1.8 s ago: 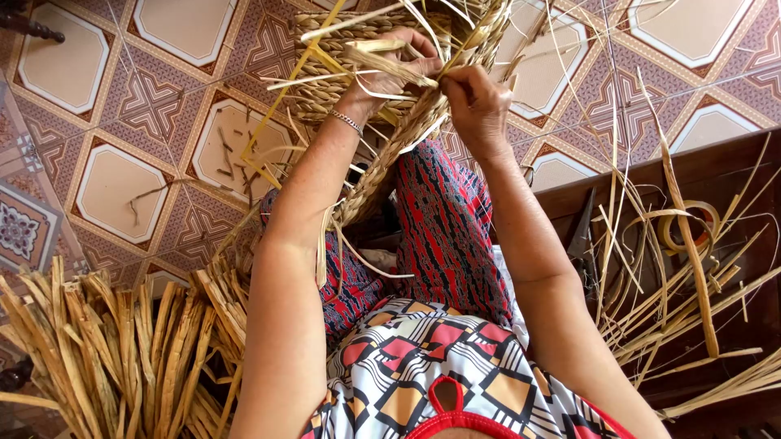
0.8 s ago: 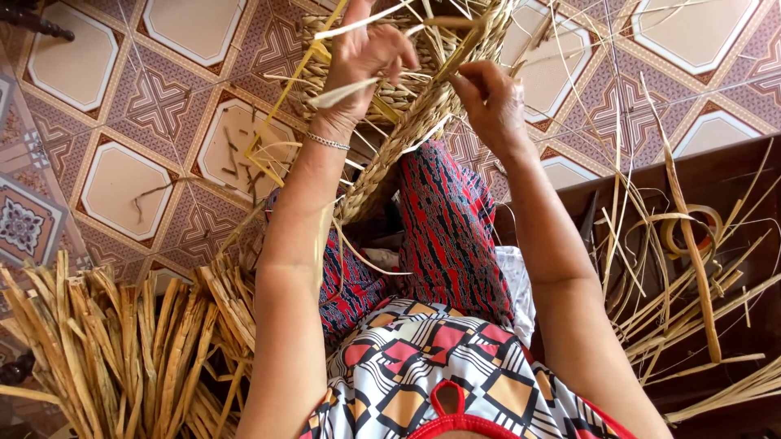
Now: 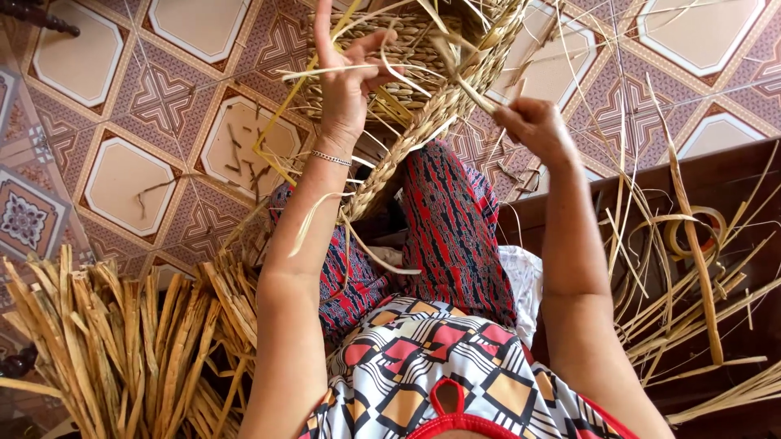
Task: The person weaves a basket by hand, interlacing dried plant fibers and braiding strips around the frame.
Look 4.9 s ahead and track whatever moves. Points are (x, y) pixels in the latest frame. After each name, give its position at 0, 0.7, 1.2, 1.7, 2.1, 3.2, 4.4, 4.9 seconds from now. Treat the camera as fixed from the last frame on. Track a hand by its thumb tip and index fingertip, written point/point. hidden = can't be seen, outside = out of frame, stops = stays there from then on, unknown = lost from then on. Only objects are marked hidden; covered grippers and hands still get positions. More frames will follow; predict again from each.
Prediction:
woven basket with yellow wire frame: (397, 88) (392, 96) (379, 107) (368, 102) (374, 96) (368, 94) (371, 94) (379, 87)
flat tan dried fiber strip: (473, 93) (453, 81) (441, 99) (460, 109) (492, 172) (467, 150) (423, 108) (399, 66)
left hand: (374, 65)/outside (380, 87)/(319, 19) (405, 113)/(377, 37) (382, 119)/(357, 50) (377, 108)/(375, 91) (399, 116)/(401, 106) (421, 100)/(411, 79) (410, 73)/(410, 53)
right hand: (497, 113)/(499, 125) (454, 90)/(460, 82) (454, 109)/(469, 121) (488, 109)/(489, 99) (521, 125)/(510, 94) (452, 143)/(454, 113) (433, 131)/(442, 168) (447, 96)/(515, 45)

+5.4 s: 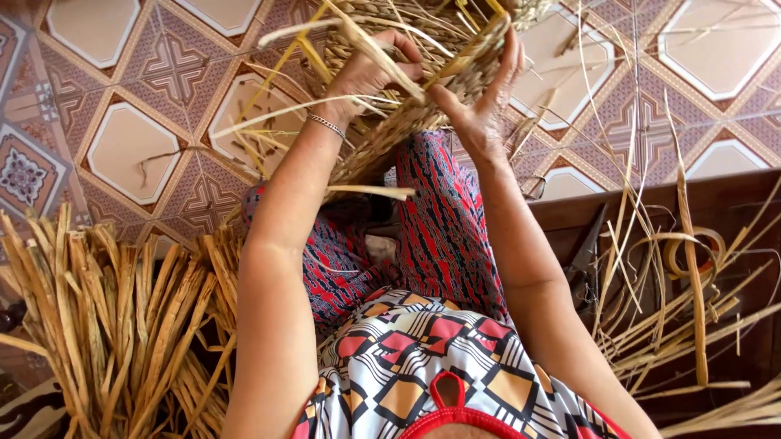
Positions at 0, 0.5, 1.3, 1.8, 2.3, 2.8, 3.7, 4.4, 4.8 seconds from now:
flat tan dried fiber strip: (384, 61) (427, 73) (440, 78) (441, 88) (524, 130) (454, 100) (499, 171) (487, 126) (486, 121)
left hand: (423, 71)/(417, 61) (430, 82)/(428, 69) (441, 84)/(436, 70) (429, 72)/(431, 67) (435, 108)/(442, 88) (430, 82)/(432, 85) (435, 74)/(432, 90) (435, 88)/(412, 48) (439, 100)/(419, 53)
right hand: (433, 94)/(518, 33) (431, 96)/(518, 33) (449, 96)/(461, 88) (469, 118)/(476, 121) (603, 181)/(607, 187) (444, 102)/(464, 104) (509, 134)/(504, 106) (517, 164)/(530, 177) (523, 167)/(533, 177)

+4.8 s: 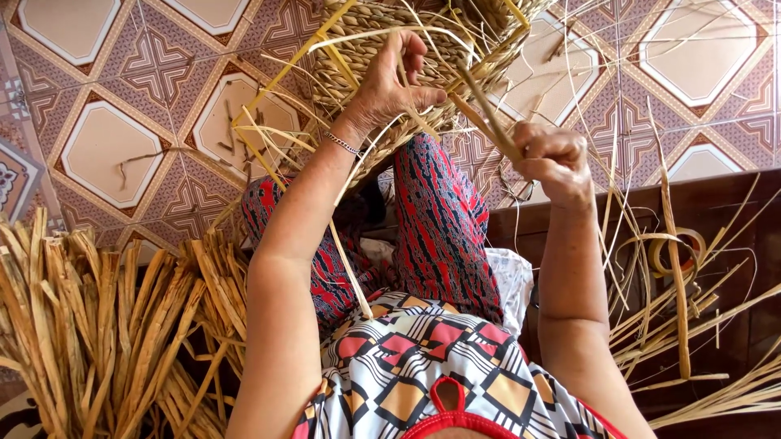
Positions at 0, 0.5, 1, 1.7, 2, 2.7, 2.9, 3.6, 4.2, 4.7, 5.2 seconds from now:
flat tan dried fiber strip: (491, 117) (452, 92) (422, 55) (429, 59) (431, 53) (508, 130) (482, 115) (487, 84) (522, 118) (611, 108) (472, 106)
left hand: (442, 97)/(421, 50) (440, 70)/(440, 71) (443, 74)/(422, 51) (445, 79)/(445, 66) (451, 83)/(452, 76) (436, 99)/(452, 78) (446, 111)/(440, 72) (451, 101)/(451, 93) (444, 94)/(451, 74) (439, 91)/(459, 64) (441, 82)/(446, 43)
right hand: (526, 163)/(536, 173) (495, 87)/(485, 112) (457, 86)/(521, 45) (460, 88)/(470, 83) (458, 90)/(461, 91) (567, 174)/(569, 162) (477, 129)/(484, 102) (494, 81)/(512, 97) (531, 111)/(524, 101) (561, 113)/(565, 97) (496, 140)/(495, 153)

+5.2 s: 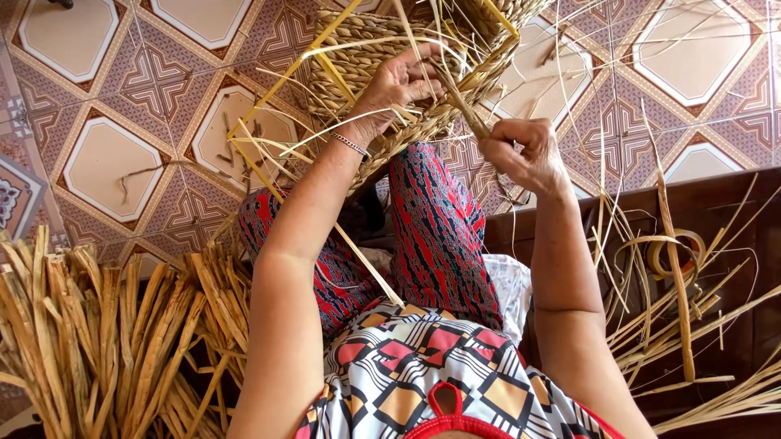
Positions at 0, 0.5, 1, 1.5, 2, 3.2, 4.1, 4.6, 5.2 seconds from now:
flat tan dried fiber strip: (466, 110) (465, 109) (464, 72) (445, 70) (449, 70) (525, 117) (493, 95) (496, 87) (485, 82)
left hand: (435, 86)/(440, 48) (437, 83)/(435, 32) (438, 65)/(440, 62) (454, 77)/(446, 59) (454, 81)/(450, 53) (442, 97)/(460, 83) (449, 77)/(453, 77) (457, 85)/(460, 80) (452, 76)/(456, 90)
right hand: (491, 142)/(491, 155) (502, 142)/(503, 156) (527, 71)/(504, 73) (471, 92)/(529, 31) (470, 84)/(528, 34) (594, 131)/(597, 131) (516, 100)/(525, 113) (496, 113)/(504, 96) (466, 95)/(489, 94)

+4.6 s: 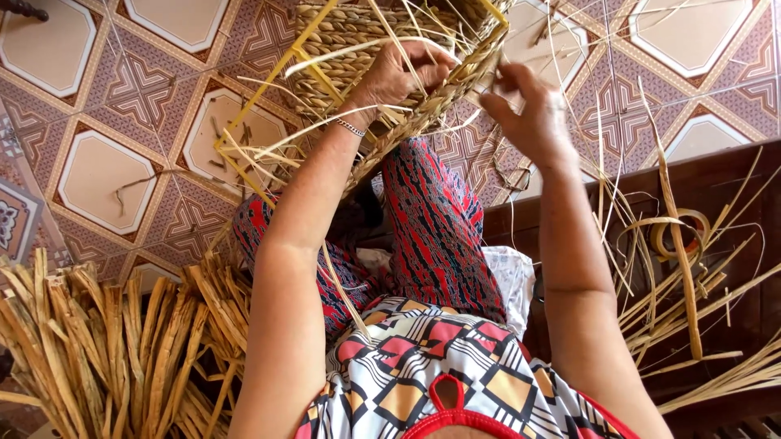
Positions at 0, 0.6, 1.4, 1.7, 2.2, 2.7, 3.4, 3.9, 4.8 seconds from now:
flat tan dried fiber strip: (486, 73) (475, 69) (509, 100) (593, 103) (448, 74) (419, 60) (439, 64) (431, 75) (496, 97)
left hand: (446, 74)/(449, 68) (440, 65)/(445, 79) (426, 71)/(455, 45) (418, 95)/(451, 31) (438, 77)/(444, 51) (429, 48)/(437, 42) (451, 76)/(447, 61) (450, 70)/(453, 58) (447, 102)/(455, 50)
right hand: (488, 100)/(495, 82) (456, 84)/(479, 81) (522, 127)/(509, 107) (565, 110)/(542, 90) (465, 85)/(468, 109) (473, 69)/(549, 7) (460, 78)/(517, 8) (458, 77)/(464, 74) (536, 111)/(536, 93)

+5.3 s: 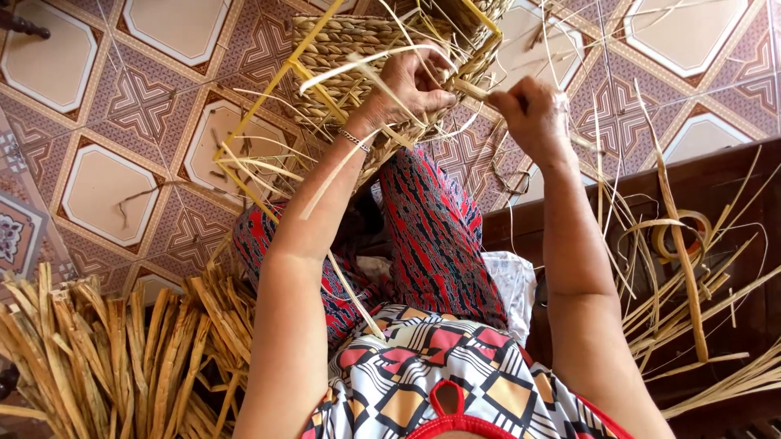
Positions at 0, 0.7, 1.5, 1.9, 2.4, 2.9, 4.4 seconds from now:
woven basket with yellow wire frame: (369, 85) (368, 90) (353, 98) stops
flat tan dried fiber strip: (476, 91) (472, 99) (449, 100) (474, 122) (522, 98) (425, 113) (412, 104)
left hand: (454, 98)/(446, 70) (441, 104)/(440, 98) (427, 118)/(424, 108) (428, 122)/(427, 114) (395, 79)/(410, 74) (416, 115)/(396, 70) (428, 97)/(425, 95)
right hand: (493, 90)/(511, 106) (469, 103)/(495, 61) (455, 101)/(473, 101) (481, 120)/(481, 122) (523, 103)/(503, 97) (433, 122)/(442, 148) (438, 101)/(462, 75)

